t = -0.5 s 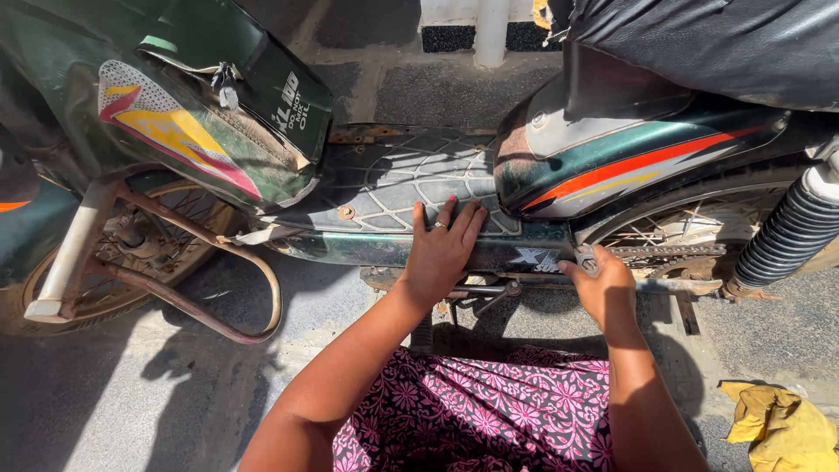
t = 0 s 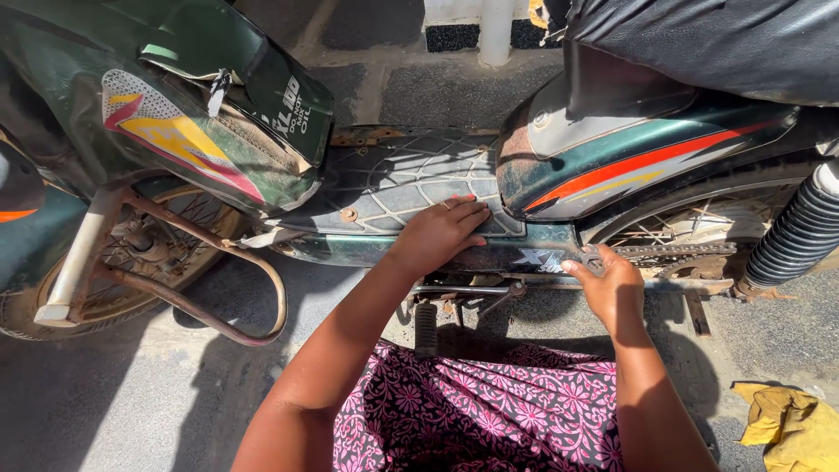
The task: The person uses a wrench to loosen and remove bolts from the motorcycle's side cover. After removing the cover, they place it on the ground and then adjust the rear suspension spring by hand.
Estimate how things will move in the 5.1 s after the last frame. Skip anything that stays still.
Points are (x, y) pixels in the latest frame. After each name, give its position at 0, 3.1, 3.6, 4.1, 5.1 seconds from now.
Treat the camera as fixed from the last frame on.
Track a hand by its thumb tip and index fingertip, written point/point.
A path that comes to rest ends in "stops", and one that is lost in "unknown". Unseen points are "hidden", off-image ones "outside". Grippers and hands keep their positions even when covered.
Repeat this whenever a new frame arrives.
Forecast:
dark flat wrench: (590, 260) hidden hidden (617, 255) (623, 253)

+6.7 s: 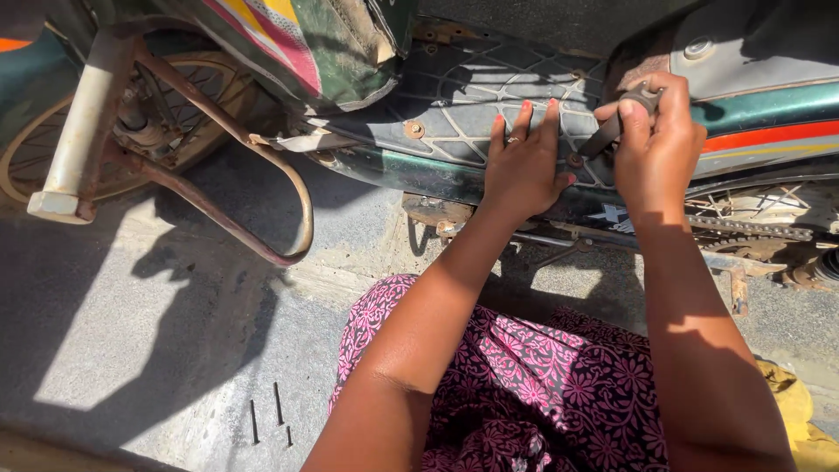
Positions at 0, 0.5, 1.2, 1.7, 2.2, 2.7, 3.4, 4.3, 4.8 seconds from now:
dark flat wrench: (615, 125) (638, 111) (636, 114) (611, 128) (625, 120) (674, 217) (667, 256) outside outside
left hand: (571, 177)/(549, 98) (571, 179)/(549, 101) (573, 178)/(549, 100) (573, 178)/(551, 101) (575, 177)/(552, 98) (579, 174)/(565, 133) (562, 132)/(555, 117) (574, 150)/(578, 108) unknown
right hand: (621, 99)/(632, 95) (650, 88)/(656, 82) (651, 88)/(658, 86) (629, 98)/(639, 98) (630, 104)/(633, 98) (699, 196)/(749, 157) (717, 239)/(745, 211) outside outside

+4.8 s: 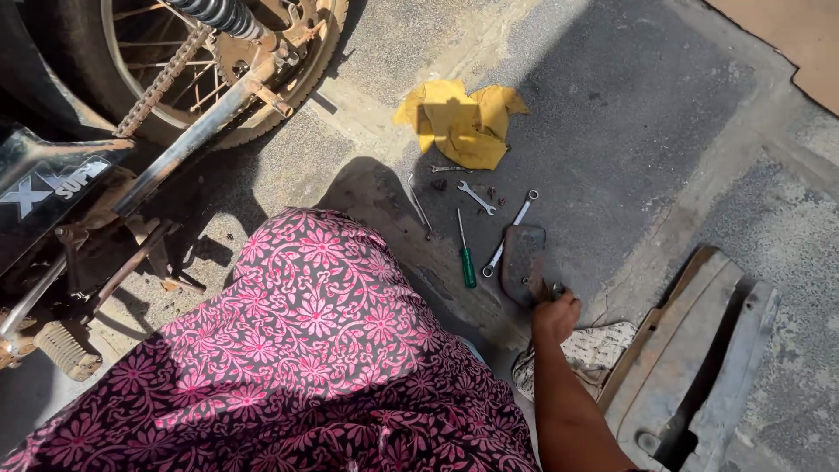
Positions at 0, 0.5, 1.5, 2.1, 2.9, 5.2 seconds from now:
dark flat wrench: (553, 294) (547, 299) hidden (562, 280) (572, 305) hidden
grey metal chain cover: (692, 367) (692, 367) (692, 367) (692, 367) (709, 365) outside
right hand: (550, 300)/(566, 289) (543, 311)/(555, 296) (517, 295)/(531, 292) (560, 275)/(572, 276) (699, 387)/(707, 395) unknown

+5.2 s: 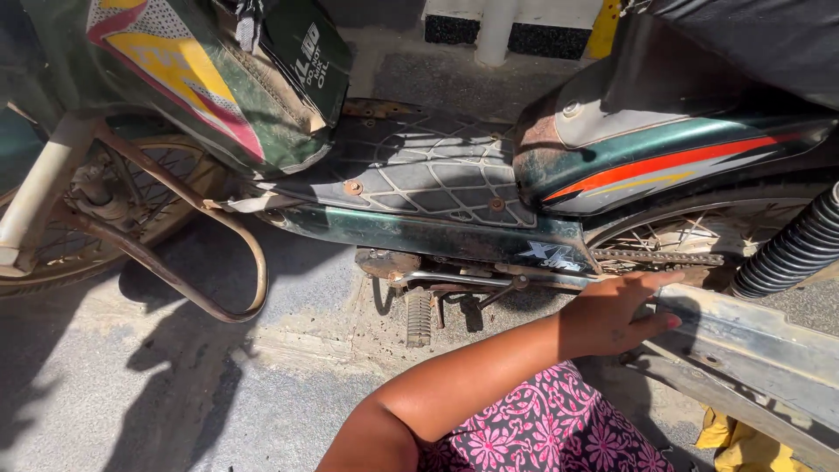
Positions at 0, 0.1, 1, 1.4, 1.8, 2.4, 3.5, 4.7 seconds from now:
grey metal chain cover: (750, 361) (741, 359) (748, 334) (798, 340) (767, 344) (778, 343) outside outside
left hand: (674, 328)/(681, 273) (671, 327)/(673, 275) (633, 334)/(628, 269) (614, 318)/(644, 246) (620, 330)/(664, 262) (618, 336)/(669, 277) (711, 366)/(775, 312) (671, 336)/(668, 301)

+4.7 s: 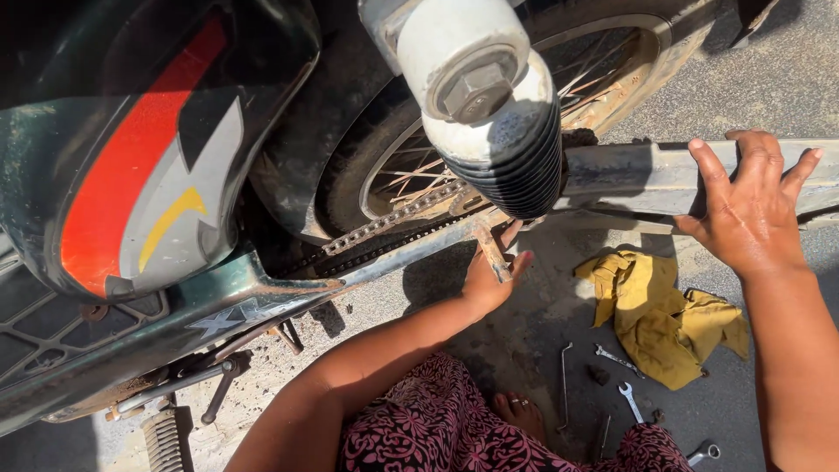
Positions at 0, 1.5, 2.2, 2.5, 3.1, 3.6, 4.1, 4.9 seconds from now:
grey metal chain cover: (682, 181) (699, 158) (684, 137) (665, 135) (637, 143) (611, 150) (607, 152) (628, 145)
left hand: (530, 255)/(514, 216) (546, 244)/(539, 234) (543, 237)/(526, 232) (519, 248)/(508, 248) (509, 252)/(504, 247) (493, 256)/(495, 251) (485, 255)/(483, 249) (479, 257)/(475, 249)
right hand: (678, 225)/(694, 144) (739, 163)/(709, 137) (710, 138)/(694, 108) (690, 139)/(672, 110) (644, 144)/(641, 107) (619, 162)/(621, 123) (609, 169)/(609, 130) (644, 146)/(602, 141)

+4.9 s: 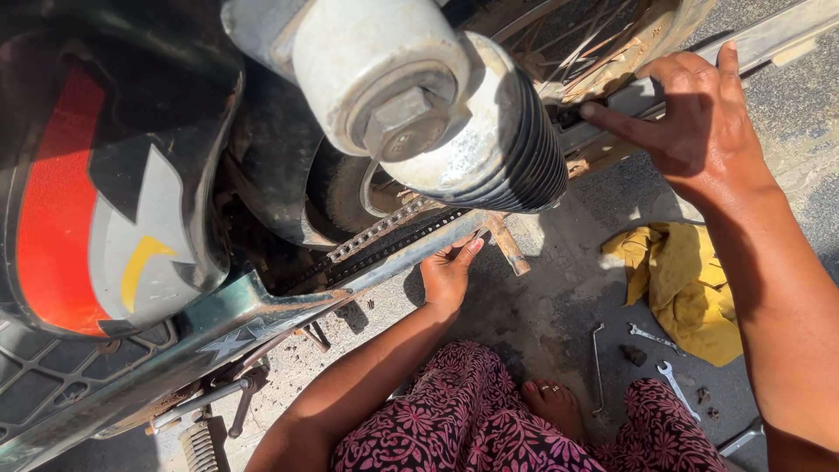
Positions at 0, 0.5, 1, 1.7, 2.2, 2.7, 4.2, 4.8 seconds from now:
grey metal chain cover: (629, 111) (612, 112) (611, 121) (519, 170) (525, 150) (520, 160) (549, 174) (567, 148)
left hand: (480, 242)/(475, 233) (446, 257)/(444, 250) (438, 260)/(435, 254) (395, 290)/(395, 288) (391, 289)/(389, 282) (385, 289)/(385, 289) (370, 304)/(361, 282) (366, 297)/(363, 280)
right hand: (644, 113)/(597, 111) (581, 132)/(593, 99) (612, 137)/(630, 81) (619, 111)/(633, 105) unknown

